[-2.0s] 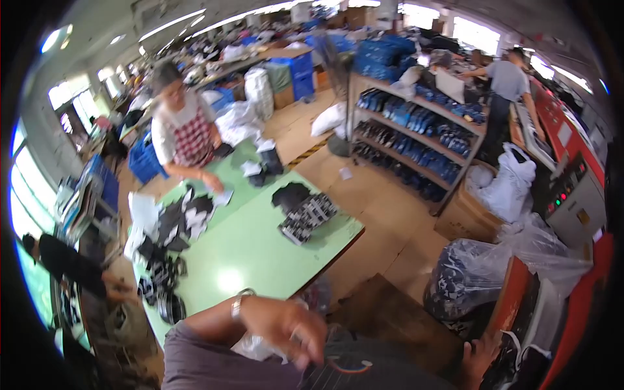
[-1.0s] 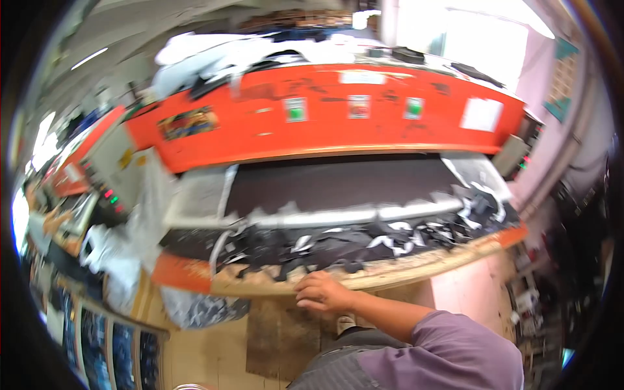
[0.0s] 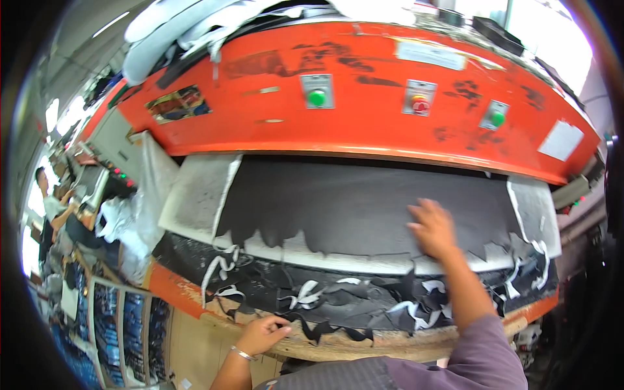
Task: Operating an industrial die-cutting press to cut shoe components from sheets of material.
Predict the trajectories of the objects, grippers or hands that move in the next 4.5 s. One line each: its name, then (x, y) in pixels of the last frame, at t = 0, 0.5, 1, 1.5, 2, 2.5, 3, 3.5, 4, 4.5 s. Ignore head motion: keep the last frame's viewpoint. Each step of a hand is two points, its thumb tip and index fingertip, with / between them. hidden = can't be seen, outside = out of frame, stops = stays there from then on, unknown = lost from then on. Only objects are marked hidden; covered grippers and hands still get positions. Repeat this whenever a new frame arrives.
metal cutting die: hidden (479, 303) (485, 310) (405, 345) (316, 302) (324, 311) (249, 217) (235, 215) (234, 215) (231, 218)
left hand: (287, 329)/(282, 324) (251, 230)/(246, 210) (230, 259)/(227, 240) (219, 248)/(217, 233) (273, 207)/(273, 185) (231, 229)/(232, 217) (225, 230)/(218, 208) (222, 229)/(216, 211) (221, 228)/(214, 211) (214, 226)/(203, 209)
right hand: (412, 227)/(413, 209) (478, 313)/(491, 294) (517, 295)/(512, 272) (411, 317)/(440, 305) (334, 298)/(323, 282) (339, 304)/(344, 301) (255, 205)/(260, 205) (239, 247)/(252, 216) (240, 245)/(251, 215) (254, 260)/(273, 219)

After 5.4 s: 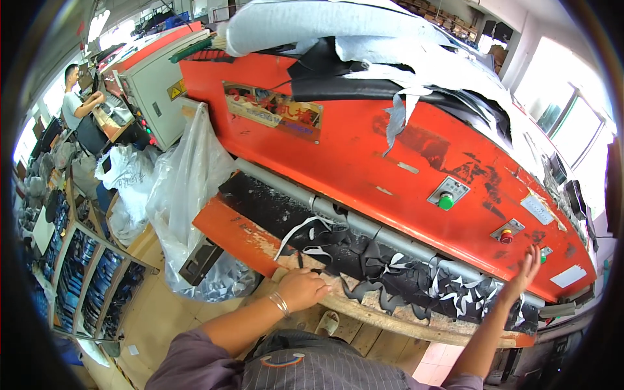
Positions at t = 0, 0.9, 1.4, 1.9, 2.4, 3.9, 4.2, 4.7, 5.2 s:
metal cutting die: hidden (304, 203) (333, 248) (366, 203) (366, 205) hidden hidden (380, 189) (375, 218)
sliding press table with wooden handle bar: (366, 263) (359, 277) (359, 277) (359, 277) (359, 277) (359, 277) (377, 276) (370, 276) (370, 276)
left hand: (332, 289)/(327, 288) (279, 222)/(276, 210) (320, 238)/(324, 235) (337, 226)/(340, 205) (340, 219)/(343, 191) (400, 290)/(389, 291) (378, 313)/(373, 309) (378, 264)/(378, 262) (356, 198)/(359, 200)
right hand: (530, 257)/(535, 246) (301, 222)/(315, 207) (330, 255)/(327, 241) (359, 213)/(372, 198) (359, 232)/(386, 209) (453, 292)/(464, 274) (381, 324)/(387, 309) (371, 231)/(387, 205) (368, 225)/(363, 220)

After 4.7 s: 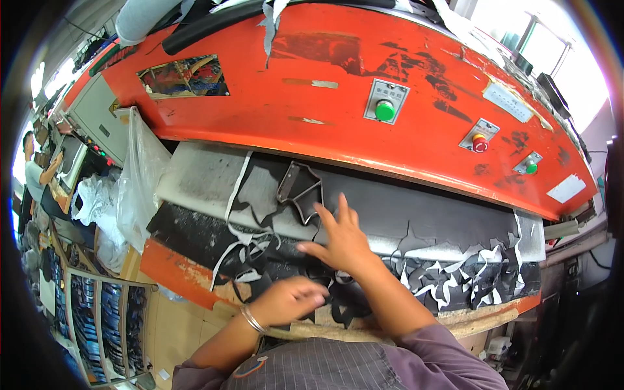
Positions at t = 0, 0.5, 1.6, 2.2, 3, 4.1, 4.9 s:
metal cutting die: (300, 191) (299, 236) (338, 184) hidden hidden (347, 276) (382, 221)
sliding press table with wooden handle bar: (336, 273) (336, 273) (336, 273) (336, 273) (347, 272) (345, 286) (345, 286)
cut black shoe piece with white backing: hidden hidden hidden hidden hidden (321, 288) (333, 283)
left hand: (315, 295)/(318, 289) (274, 211)/(284, 206) (314, 214)/(305, 179) (390, 194)/(386, 181) (337, 338)/(331, 337) (317, 266)/(314, 270) (353, 240)/(352, 213)
right hand: (301, 251)/(316, 209) (292, 246)/(291, 235) (339, 217)/(366, 188) (544, 194)/(553, 186) (345, 349)/(348, 335) (348, 299)/(348, 276) (385, 259)/(408, 229)

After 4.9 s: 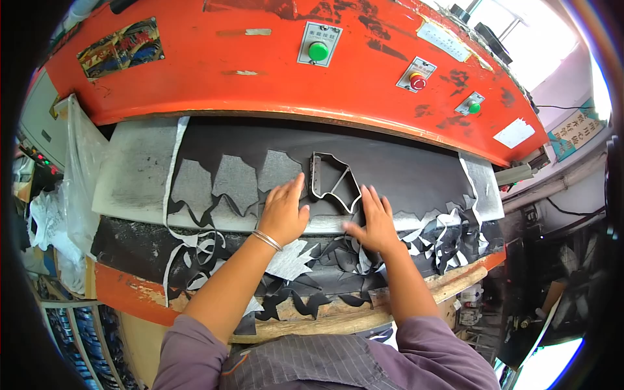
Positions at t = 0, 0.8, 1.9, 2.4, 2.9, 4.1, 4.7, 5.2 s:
sliding press table with wooden handle bar: (307, 268) (307, 268) (307, 268) (307, 268) (307, 268) (327, 260) (373, 295) (331, 258)
left hand: (306, 208)/(301, 177) (302, 208)/(294, 171) (303, 206)/(294, 170) (293, 205)/(272, 169) (302, 210)/(292, 175) (302, 213)/(292, 179) (364, 297)/(349, 304) (346, 332)/(340, 329)
right hand: (346, 225)/(365, 189) (348, 220)/(359, 174) (358, 205)/(355, 165) (336, 178)/(327, 177) (348, 199)/(363, 182) (364, 271)/(374, 232) (440, 260)/(448, 235) (363, 336)/(365, 322)

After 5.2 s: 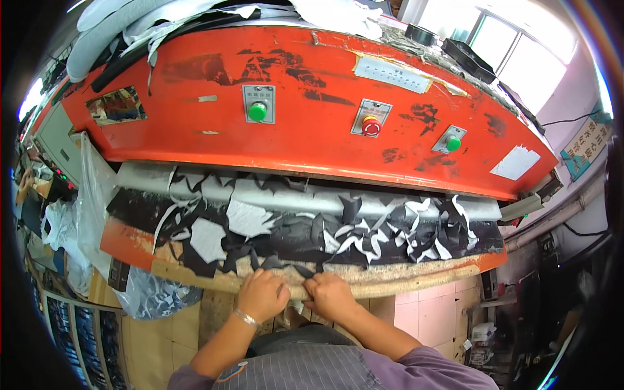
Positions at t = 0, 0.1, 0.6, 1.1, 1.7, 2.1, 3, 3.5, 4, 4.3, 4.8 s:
metal cutting die: (294, 174) (294, 174) (284, 165) (306, 193) (334, 174) (332, 180) (341, 175) (331, 179) (333, 178) (333, 177) (330, 172)
sliding press table with wooden handle bar: (297, 236) (300, 234) (304, 253) (304, 253) (304, 253) (304, 253) (304, 253) (304, 253) (304, 253) (304, 253) (314, 239)
left hand: (285, 288)/(283, 286) (284, 287)/(281, 285) (266, 157)/(277, 161) (283, 213)/(282, 212) (311, 194)/(305, 169) (307, 192)/(298, 164) (312, 196)/(304, 168) (310, 194)/(304, 168) (307, 195)/(304, 169) (305, 195)/(303, 169) (301, 192)/(298, 168)
right hand: (307, 303)/(309, 287) (304, 300)/(308, 283) (277, 175)/(288, 170) (297, 187)/(304, 187) (341, 172)/(342, 151) (330, 162)/(321, 155) (355, 174)/(352, 162) (336, 165)/(330, 156) (339, 201)/(348, 172) (339, 201)/(344, 172) (339, 195)/(353, 163)

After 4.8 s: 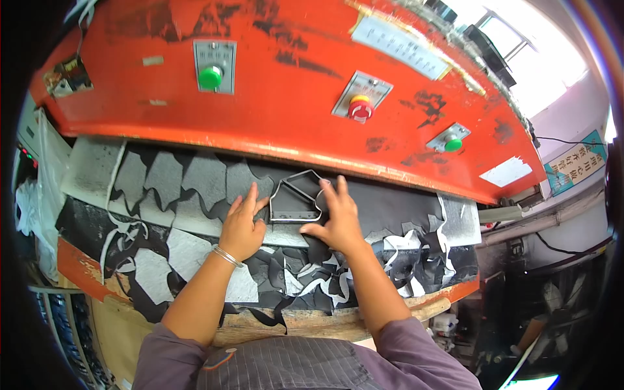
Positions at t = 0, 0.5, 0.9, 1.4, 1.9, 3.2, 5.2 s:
metal cutting die: (296, 198) (299, 191) (301, 185) (304, 178) (294, 220) (353, 186) (360, 204)
sliding press table with wooden handle bar: (273, 273) (278, 278) (278, 275) (283, 259) (291, 264) stops
left hand: (256, 220)/(253, 187) (236, 144)/(220, 163) (270, 333)/(264, 330) (262, 314)/(262, 308) (287, 240)/(293, 182) (246, 201)/(236, 178) (235, 129)/(233, 131)
right hand: (306, 226)/(329, 184) (473, 155)/(499, 149) (291, 344)/(287, 322) (304, 271)/(297, 231) (289, 250)/(303, 202) (348, 218)/(366, 186) (470, 159)/(496, 152)

